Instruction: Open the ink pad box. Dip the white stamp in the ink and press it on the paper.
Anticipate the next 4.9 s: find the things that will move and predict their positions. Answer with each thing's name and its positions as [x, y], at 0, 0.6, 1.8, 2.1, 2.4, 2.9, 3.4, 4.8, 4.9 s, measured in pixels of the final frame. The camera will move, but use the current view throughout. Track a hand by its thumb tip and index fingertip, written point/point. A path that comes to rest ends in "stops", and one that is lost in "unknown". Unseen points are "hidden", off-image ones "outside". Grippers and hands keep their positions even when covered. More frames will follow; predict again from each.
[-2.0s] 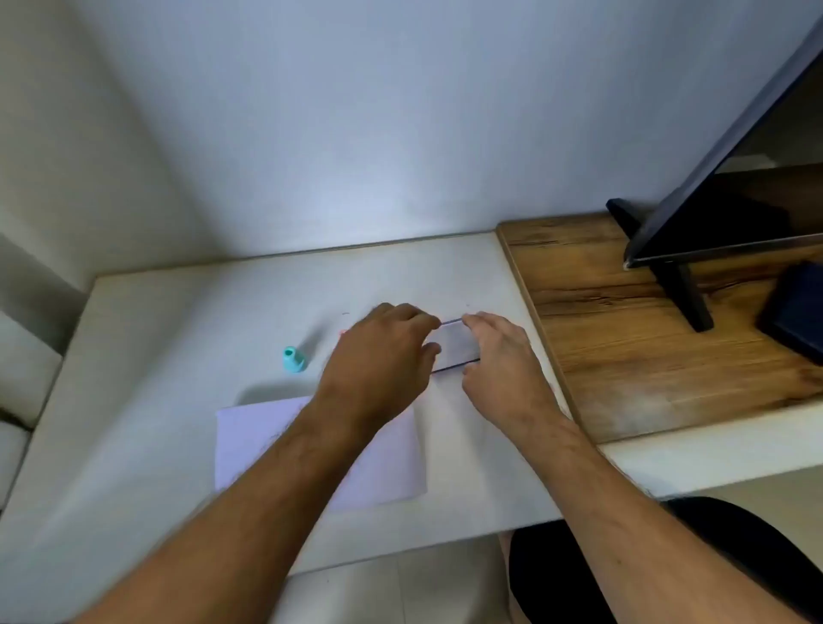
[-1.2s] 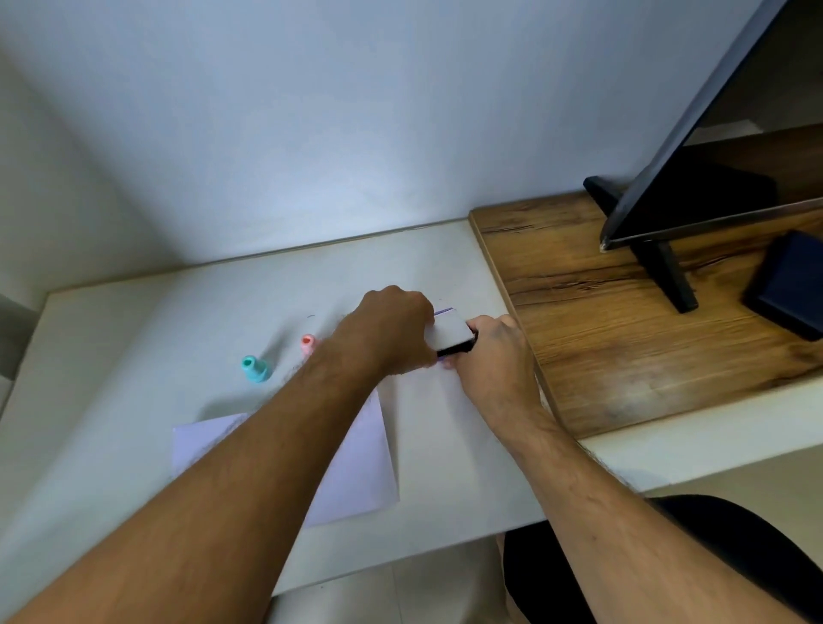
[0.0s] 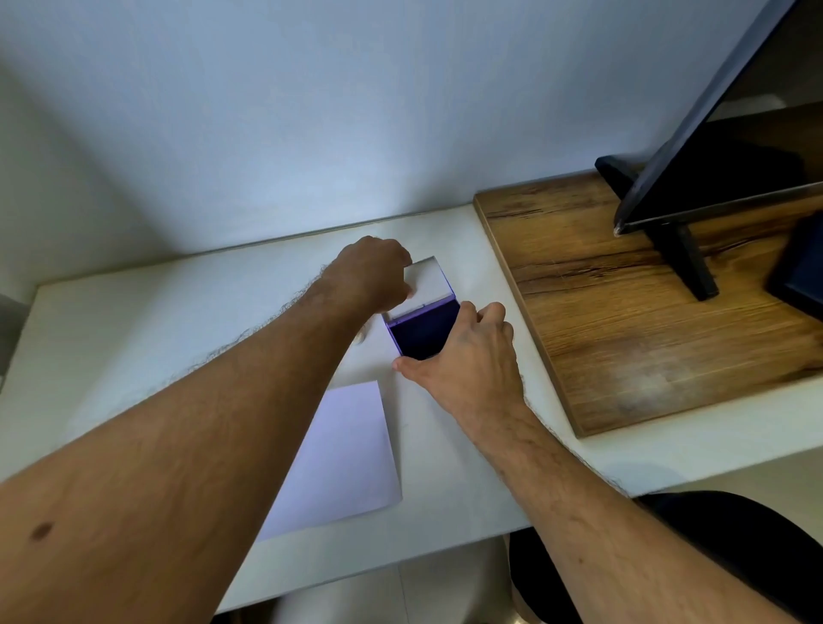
white stamp: hidden hidden [355, 335] [276, 335] [267, 335] [268, 323] [287, 317] [398, 325] [403, 331]
white stamp cap: hidden hidden hidden [267, 338] [256, 338] [223, 327] [195, 360] hidden hidden
left hand: [410, 283]/[408, 252] [409, 294]/[402, 265] [269, 370]/[272, 333] [272, 356]/[259, 309] [255, 350]/[242, 317] [235, 340]/[212, 307] [204, 360]/[199, 333] [275, 363]/[272, 354] [281, 369]/[280, 362]
right hand: [395, 361]/[462, 304] [393, 354]/[462, 304] [355, 328]/[345, 307] [279, 308]/[276, 336] [263, 316]/[265, 344] [275, 321]/[277, 320] [286, 331]/[288, 311] [393, 313]/[405, 296] [402, 316]/[410, 300]

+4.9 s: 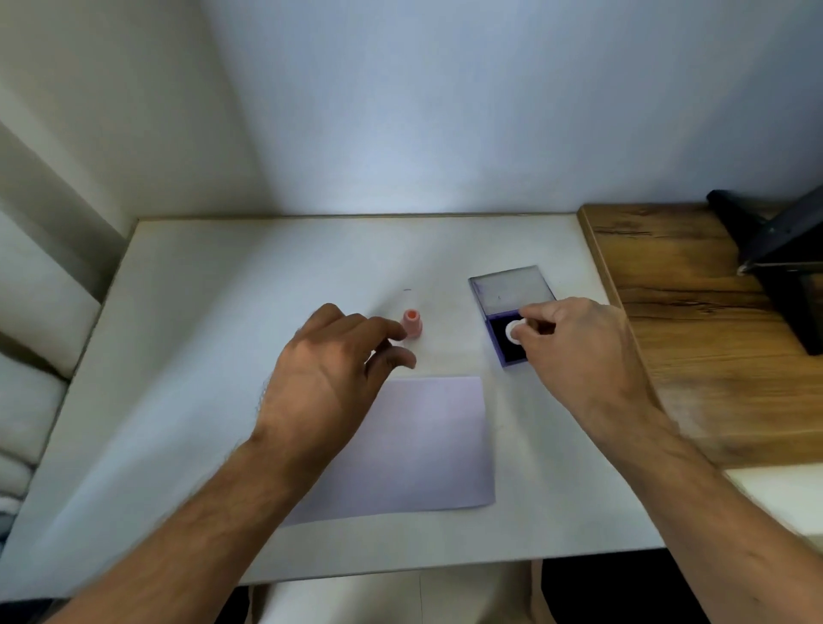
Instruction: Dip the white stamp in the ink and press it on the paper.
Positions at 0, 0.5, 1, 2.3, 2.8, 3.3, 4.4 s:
white stamp: [516, 332] [519, 335] [459, 324] [275, 393] [278, 394] [271, 394] [374, 351]
left hand: [407, 350]/[399, 342] [389, 363]/[384, 357] [302, 379]/[294, 352] [277, 408]/[266, 380] [282, 397]/[267, 383] [276, 412]/[263, 388] [314, 327]/[308, 295]
right hand: [522, 317]/[526, 301] [533, 328]/[521, 330] [469, 326]/[472, 306] [274, 392]/[271, 365] [285, 389]/[283, 390] [277, 395]/[282, 396] [383, 362]/[383, 341]

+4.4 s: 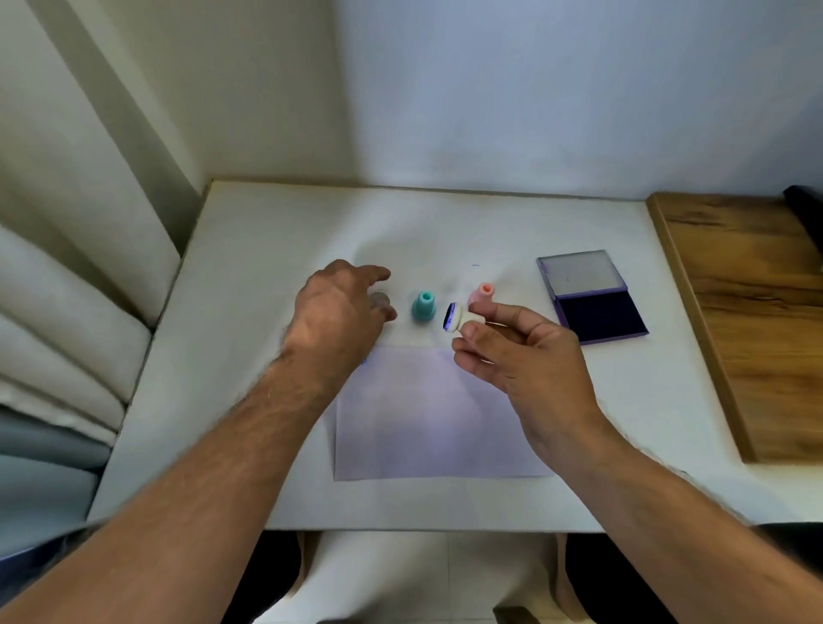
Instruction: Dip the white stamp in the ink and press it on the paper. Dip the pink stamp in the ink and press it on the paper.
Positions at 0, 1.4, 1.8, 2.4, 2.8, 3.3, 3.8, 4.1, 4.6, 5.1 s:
white stamp: [460, 319] [471, 283] [470, 286] [481, 267] [527, 300] hidden hidden hidden hidden hidden
white stamp cap: [378, 301] [456, 276] [454, 283] [473, 262] hidden hidden hidden hidden hidden hidden
pink stamp: [482, 295] [482, 295] [482, 295] [482, 295] [482, 295] [482, 295] [469, 276] [473, 277] [466, 274] [474, 267]
pink stamp cap: hidden hidden hidden hidden hidden hidden [460, 276] [459, 279] [450, 271] [380, 285]
left hand: [388, 295]/[381, 264] [454, 280]/[457, 259] [453, 293]/[454, 268] [447, 275]/[437, 243] [428, 276]/[427, 252] [427, 274]/[426, 249] [465, 294]/[458, 237] [466, 296]/[466, 243] [457, 294]/[451, 251] [389, 282]/[385, 270]
right hand: [469, 331]/[470, 310] [469, 292]/[476, 267] [469, 300]/[476, 270] [500, 274]/[501, 265] [528, 293]/[540, 259] [496, 323]/[487, 271] [488, 258]/[478, 254] [489, 246]/[470, 280] [477, 265]/[465, 272] [478, 281]/[483, 262]

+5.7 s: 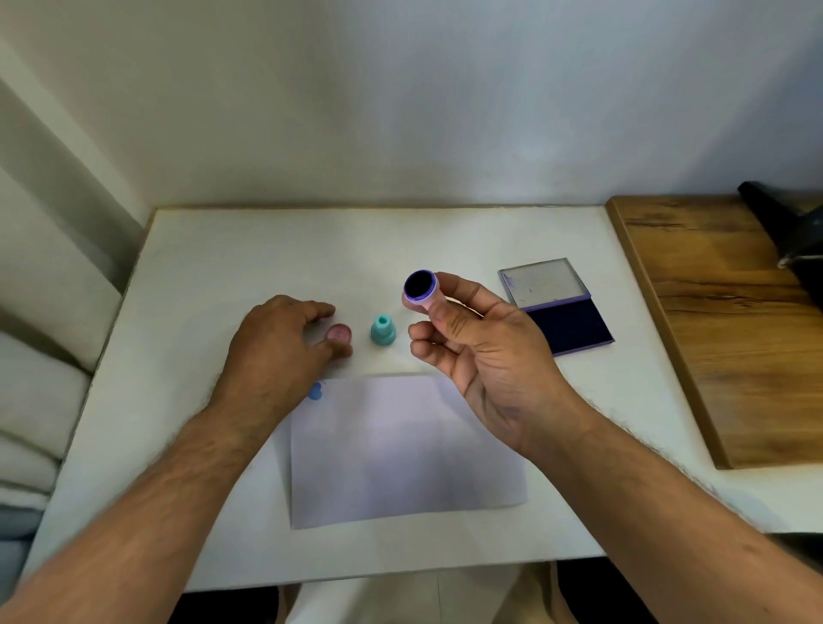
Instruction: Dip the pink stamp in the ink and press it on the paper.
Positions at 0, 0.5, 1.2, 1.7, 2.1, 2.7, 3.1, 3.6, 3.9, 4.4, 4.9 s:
pink stamp: [423, 291] [562, 313] [560, 328] [561, 328] [561, 327] [346, 386] [349, 383] [342, 394] [341, 392] [335, 399] [365, 383]
left hand: [347, 330]/[330, 302] [411, 313]/[417, 300] [412, 327]/[420, 314] [372, 331]/[383, 316] [320, 367]/[330, 344] [312, 407]/[314, 368] [317, 403]/[325, 369] [317, 402]/[323, 375] [319, 400]/[325, 373] [319, 394]/[325, 372] [316, 392]/[325, 381]
right hand: [425, 303]/[421, 285] [562, 300]/[572, 274] [560, 318]/[563, 305] [564, 320]/[564, 307] [558, 321]/[567, 306] [357, 374]/[349, 361] [357, 376]/[357, 356] [339, 391]/[339, 367] [331, 394]/[336, 361] [344, 383]/[331, 398] [362, 389]/[369, 371]

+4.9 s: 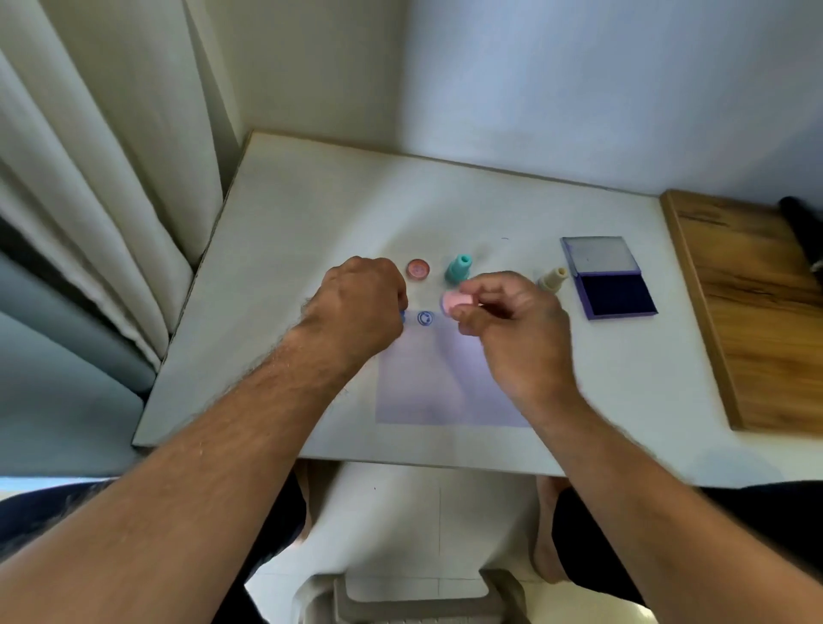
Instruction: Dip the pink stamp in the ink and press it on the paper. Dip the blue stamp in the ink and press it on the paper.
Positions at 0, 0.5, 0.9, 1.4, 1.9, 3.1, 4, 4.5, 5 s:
pink stamp: [457, 302] [526, 314] [509, 304] [507, 294] [513, 275] [520, 283] [516, 272] stops
pink stamp cap: [418, 269] [418, 269] [421, 267] [435, 233] hidden [520, 266] hidden hidden hidden
turquoise blue stamp: [458, 269] [458, 269] [458, 269] [458, 269] [458, 269] [458, 269] [458, 269] [466, 251] [484, 239]
turquoise blue stamp cap: hidden hidden hidden hidden hidden hidden hidden [457, 251] [472, 229]
left hand: [396, 312]/[403, 305] [426, 261]/[407, 258] [427, 260]/[419, 245] [442, 224]/[445, 209] [499, 248]/[498, 248] [509, 281]/[522, 252] [455, 243]/[462, 223] [448, 261]/[457, 216] [479, 252]/[480, 214]
right hand: [453, 307]/[460, 293] [523, 317]/[534, 303] [522, 305]/[518, 297] [521, 297]/[521, 284] [530, 281]/[528, 264] [543, 277]/[521, 279] [519, 264]/[524, 229] [477, 246]/[475, 228] [501, 220]/[482, 245]

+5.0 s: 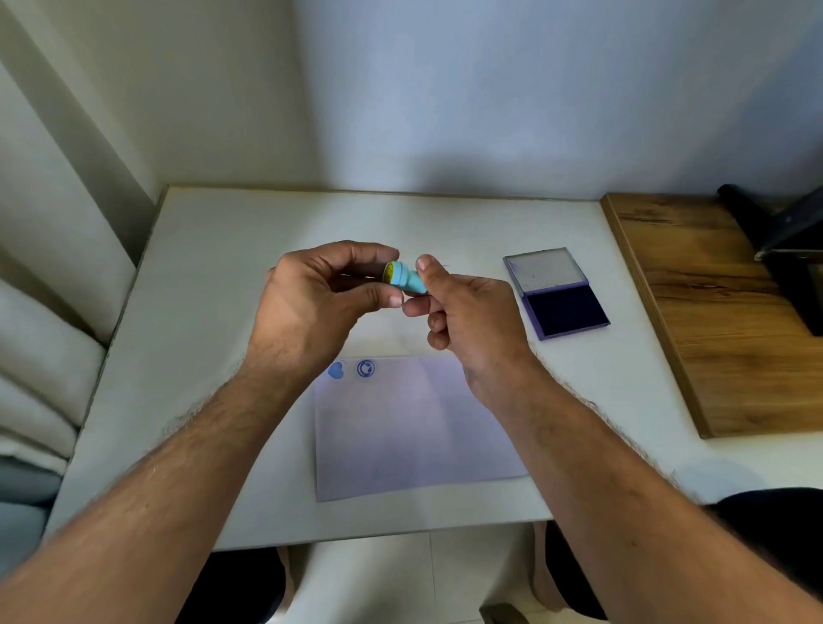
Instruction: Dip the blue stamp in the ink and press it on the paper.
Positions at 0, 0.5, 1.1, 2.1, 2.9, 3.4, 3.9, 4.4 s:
turquoise blue stamp: [409, 279] [551, 287] [566, 309] [399, 347] [395, 367] [389, 368] [390, 367] [397, 311]
turquoise blue stamp cap: [392, 273] [403, 278] [409, 283] [328, 317] [349, 339] [350, 347] [351, 347] [359, 310]
left hand: [401, 298]/[396, 257] [412, 294]/[408, 253] [421, 299]/[419, 269] [335, 331]/[343, 316] [358, 350]/[359, 339] [360, 357]/[360, 347] [361, 359]/[362, 345] [363, 337]/[365, 303]
right hand: [423, 258]/[410, 284] [556, 280]/[560, 269] [569, 296]/[573, 285] [412, 341]/[408, 321] [391, 366]/[391, 338] [382, 364]/[390, 351] [409, 362]/[390, 343] [413, 309]/[408, 302]

